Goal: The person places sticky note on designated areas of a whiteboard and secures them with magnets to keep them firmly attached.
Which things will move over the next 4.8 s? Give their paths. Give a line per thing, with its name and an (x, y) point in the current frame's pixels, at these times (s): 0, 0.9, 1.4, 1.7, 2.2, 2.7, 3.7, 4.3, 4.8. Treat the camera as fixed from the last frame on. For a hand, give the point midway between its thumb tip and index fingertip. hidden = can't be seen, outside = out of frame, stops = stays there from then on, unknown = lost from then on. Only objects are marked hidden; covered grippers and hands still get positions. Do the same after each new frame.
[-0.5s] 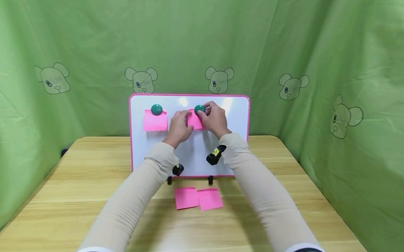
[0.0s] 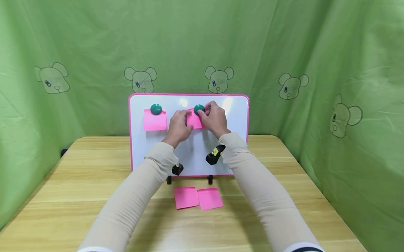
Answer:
left hand: (202, 119) (200, 122) (197, 129) (194, 136) (193, 161) (195, 178) (195, 191) (193, 196) (189, 192)
right hand: (212, 110) (218, 115) (225, 125) (232, 135) (249, 154) (259, 171) (262, 184) stops

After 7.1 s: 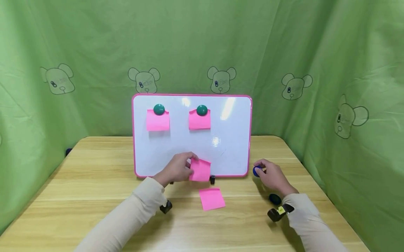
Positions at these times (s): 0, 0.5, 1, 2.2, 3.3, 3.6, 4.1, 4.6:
pink sticky note: (199, 170) (203, 166) (207, 161) (217, 149) (227, 139) (227, 137) (230, 131) (232, 127)
round blue magnet: (258, 172) (256, 166) (255, 162) (253, 149) (248, 138) (245, 135) (240, 128) (236, 120)
left hand: (205, 166) (208, 163) (212, 159) (223, 148) (231, 138) (231, 135) (234, 130) (237, 127)
right hand: (264, 166) (264, 162) (264, 157) (263, 145) (258, 134) (256, 131) (251, 126) (247, 118)

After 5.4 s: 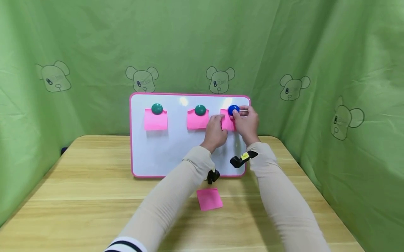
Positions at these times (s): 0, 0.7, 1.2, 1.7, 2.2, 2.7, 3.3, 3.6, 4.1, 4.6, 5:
left hand: (235, 122) (235, 122) (235, 123) (235, 124) (234, 132) (227, 147) (217, 177) (215, 186) (216, 194) (216, 199) (216, 199)
right hand: (245, 109) (246, 111) (247, 112) (248, 114) (254, 121) (267, 138) (278, 163) (277, 176) (275, 186) (274, 190) (275, 193)

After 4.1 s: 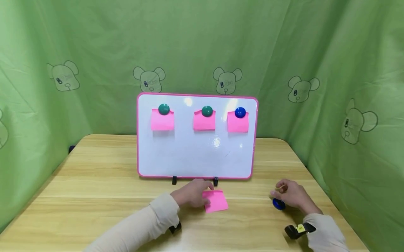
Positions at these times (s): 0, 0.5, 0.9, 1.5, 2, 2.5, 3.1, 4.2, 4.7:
pink sticky note: (215, 201) (216, 201) (216, 201) (214, 199) (204, 188) (195, 179) (183, 170) (165, 159) (163, 158)
round blue magnet: (278, 204) (279, 204) (279, 203) (280, 201) (276, 192) (265, 183) (255, 176) (246, 164) (228, 154)
left hand: (222, 196) (221, 201) (221, 201) (217, 194) (208, 184) (200, 175) (186, 166) (169, 156) (168, 155)
right hand: (282, 189) (281, 193) (282, 197) (283, 196) (280, 187) (270, 181) (260, 177) (255, 163) (240, 154)

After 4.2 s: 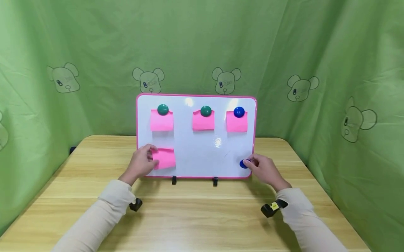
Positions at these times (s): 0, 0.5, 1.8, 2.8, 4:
round blue magnet: (245, 164) (227, 154) (179, 148) (163, 147) (164, 145)
right hand: (255, 163) (239, 153) (192, 149) (175, 146) (177, 143)

